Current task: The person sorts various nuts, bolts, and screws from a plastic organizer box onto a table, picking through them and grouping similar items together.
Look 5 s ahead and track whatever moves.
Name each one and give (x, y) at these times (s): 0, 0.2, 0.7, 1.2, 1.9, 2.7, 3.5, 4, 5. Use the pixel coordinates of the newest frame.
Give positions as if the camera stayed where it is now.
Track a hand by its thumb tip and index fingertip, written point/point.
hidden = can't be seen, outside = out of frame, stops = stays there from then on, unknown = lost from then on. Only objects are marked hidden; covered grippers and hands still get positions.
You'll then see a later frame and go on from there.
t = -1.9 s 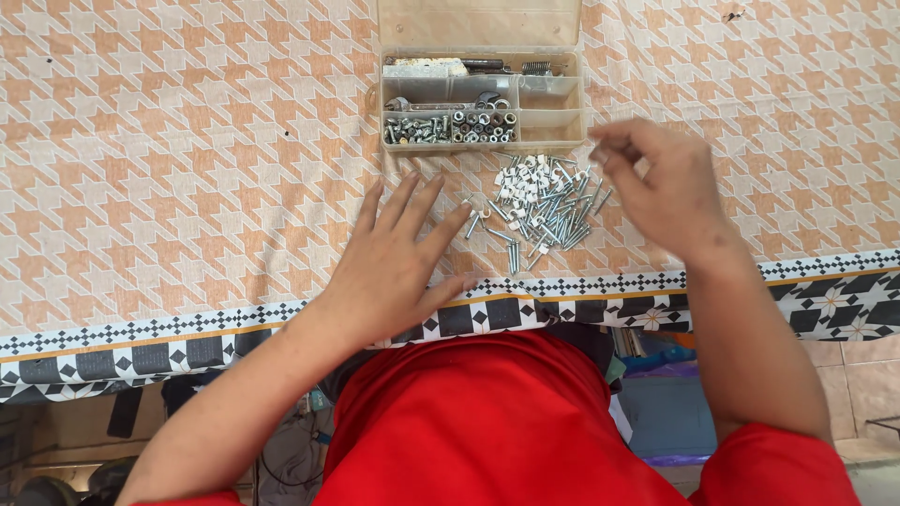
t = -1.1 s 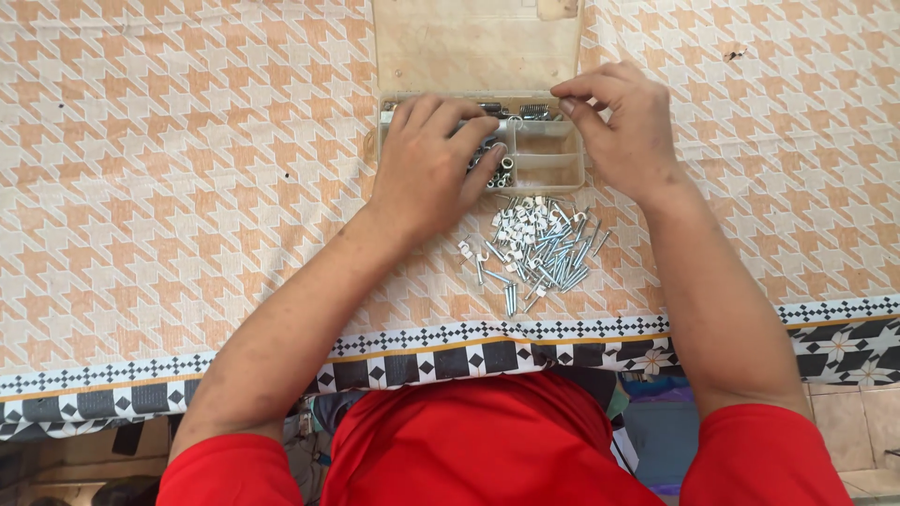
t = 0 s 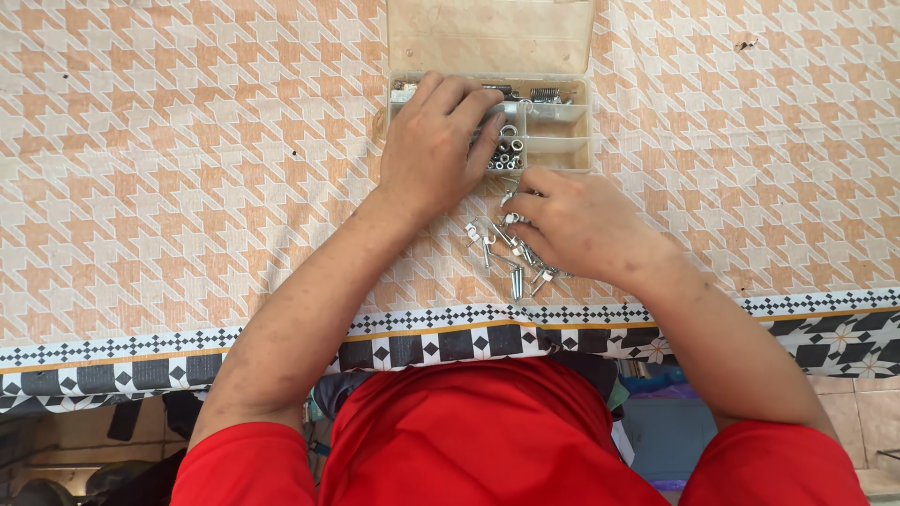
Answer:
white cable clip with nail: hidden (509, 215) (515, 190) (506, 178) (502, 179) (503, 183) (505, 189) (510, 203) (504, 193)
left hand: (498, 118)/(497, 96) (497, 117)/(497, 100) (499, 200)/(503, 180) (498, 198)/(500, 168) (498, 198)/(495, 169) (495, 197)/(495, 178) (495, 201)/(497, 179) (499, 212)/(500, 196) (498, 208)/(502, 180)
right hand: (513, 230)/(515, 216) (514, 225)/(518, 213) (534, 194)/(521, 179) (517, 186)/(510, 161) (516, 188)/(509, 168) (515, 192)/(506, 173) (510, 193)/(513, 180) (512, 207)/(517, 194) (521, 196)/(525, 176)

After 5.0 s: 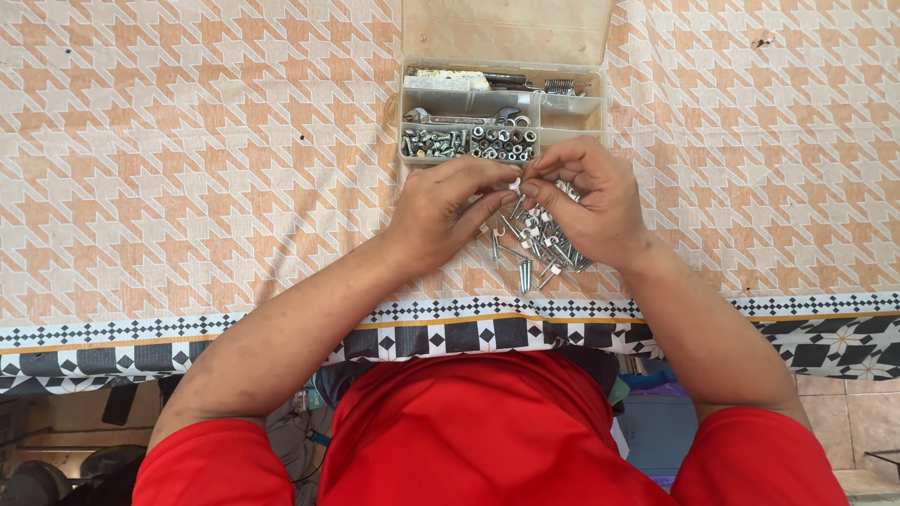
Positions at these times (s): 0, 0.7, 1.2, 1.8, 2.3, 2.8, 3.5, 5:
right hand: (533, 187)/(539, 167) (527, 191)/(531, 170) (531, 179)/(534, 164) (529, 183)/(533, 167) (532, 186)/(527, 169) (520, 192)/(521, 177) (523, 196)/(529, 175) (519, 186)/(517, 176)

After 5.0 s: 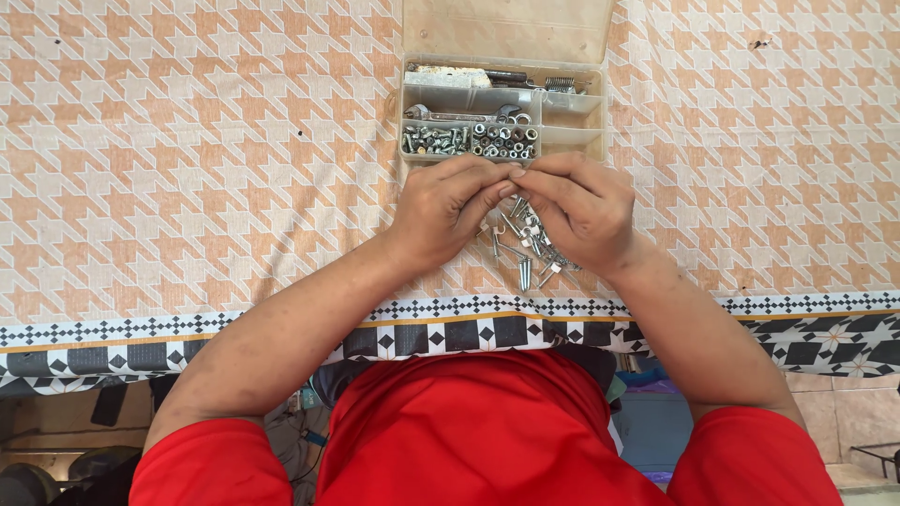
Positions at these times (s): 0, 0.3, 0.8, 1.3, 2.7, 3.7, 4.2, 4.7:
white cable clip with nail: (516, 173) (533, 168) (573, 113) (551, 114) hidden hidden hidden hidden
white cable clip with nail: hidden hidden hidden hidden hidden hidden (530, 193) (521, 164)
left hand: (511, 189)/(515, 165) (510, 189)/(513, 151) (508, 189)/(511, 159) (508, 188)/(512, 150) (481, 170)/(504, 151) (488, 174)/(508, 156) (496, 185)/(514, 165) (507, 184)/(502, 155)
right hand: (524, 183)/(523, 173) (540, 171)/(543, 159) (591, 116)/(588, 110) (559, 117)/(560, 105) (546, 216)/(534, 193) (545, 215)/(543, 201) (538, 200)/(535, 185) (524, 175)/(519, 152)

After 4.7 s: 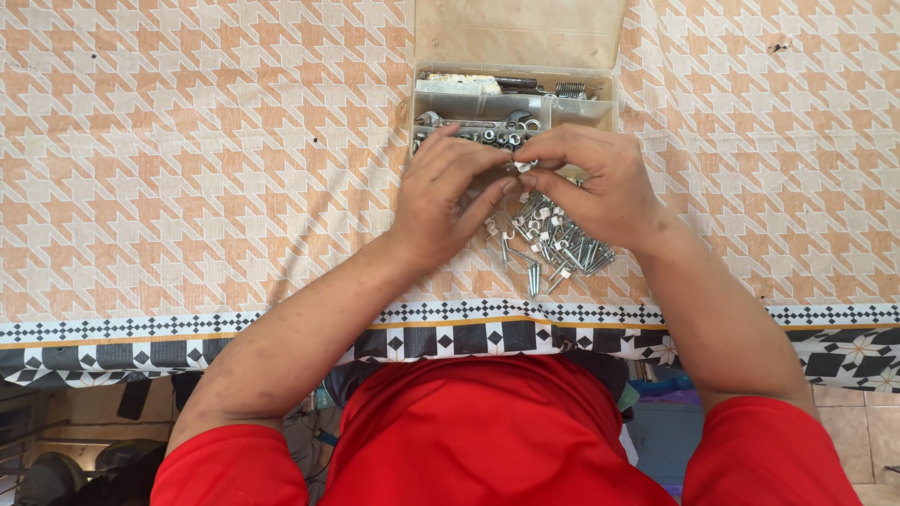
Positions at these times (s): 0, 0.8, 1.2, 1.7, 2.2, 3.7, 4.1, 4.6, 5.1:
white cable clip with nail: (525, 166) (513, 176) (514, 187) (515, 185) (515, 173) (511, 172) (509, 168) (516, 169) (516, 165)
right hand: (528, 176)/(522, 154) (500, 189)/(517, 163) (515, 185)/(527, 176) (512, 181)/(527, 172) (494, 187)/(510, 137) (511, 176)/(517, 156) (509, 173)/(519, 157) (518, 170)/(527, 162) (518, 165)/(526, 153)

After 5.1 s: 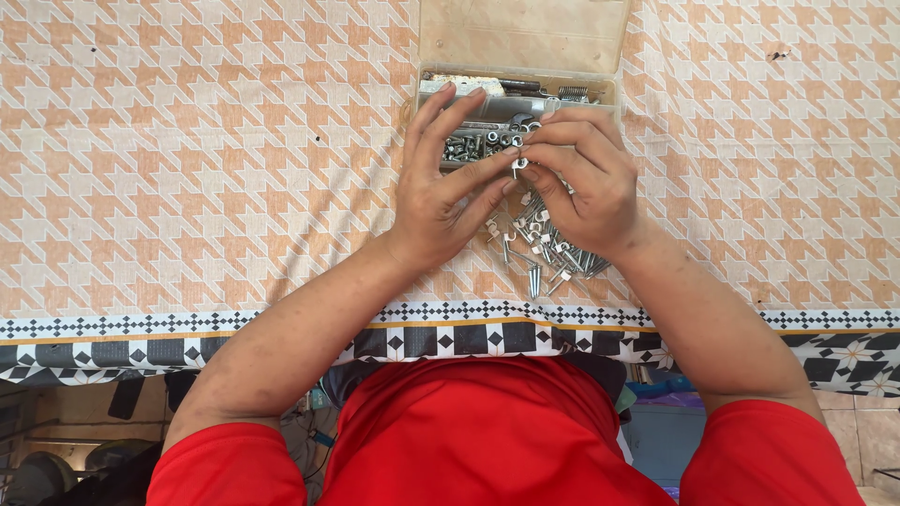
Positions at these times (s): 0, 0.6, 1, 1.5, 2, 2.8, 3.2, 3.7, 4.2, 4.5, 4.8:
white cable clip with nail: (519, 164) (511, 184) (515, 172) (511, 175) (525, 166) (519, 160) (514, 165) (517, 170) (511, 163) stops
left hand: (511, 183)/(516, 154) (516, 195)/(500, 174) (516, 195)/(510, 164) (515, 191)/(504, 173) (517, 192)/(521, 158) (513, 186)/(515, 149) (510, 187)/(511, 152) (511, 189)/(513, 155) (504, 175)/(507, 159) (504, 173)/(508, 161) (508, 181)/(508, 154)

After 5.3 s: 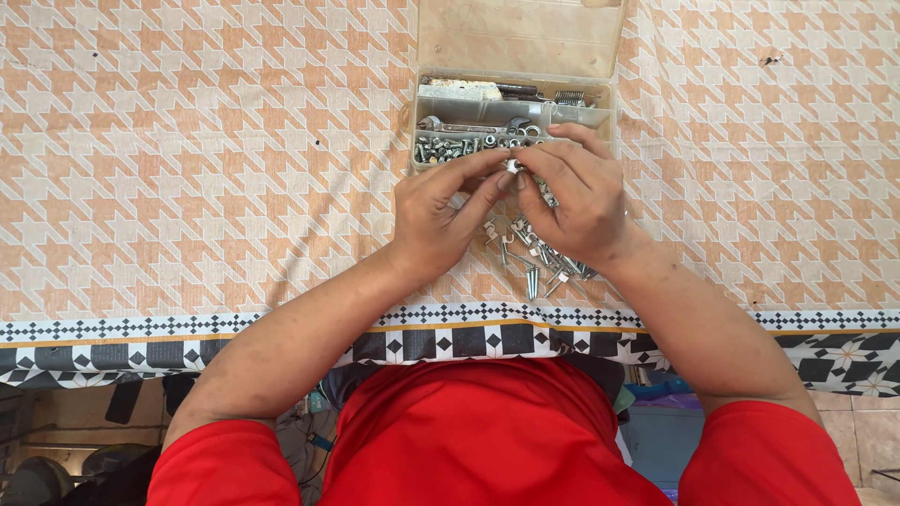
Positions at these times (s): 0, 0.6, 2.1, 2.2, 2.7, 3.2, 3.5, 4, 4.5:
white cable clip with nail: (513, 166) (512, 169) (512, 178) (511, 178) (570, 122) (566, 137) (558, 135) hidden hidden
left hand: (504, 181)/(503, 144) (497, 179)/(505, 160) (500, 187)/(500, 169) (498, 187)/(500, 168) (501, 182)/(503, 147) (500, 175)/(489, 128) stops
right hand: (524, 170)/(521, 155) (520, 177)/(519, 165) (518, 181)/(520, 172) (521, 176)/(524, 163) (587, 119)/(588, 116) (579, 132)/(579, 121) (575, 132)/(574, 124) (595, 126)/(578, 130) (579, 128)/(568, 134)

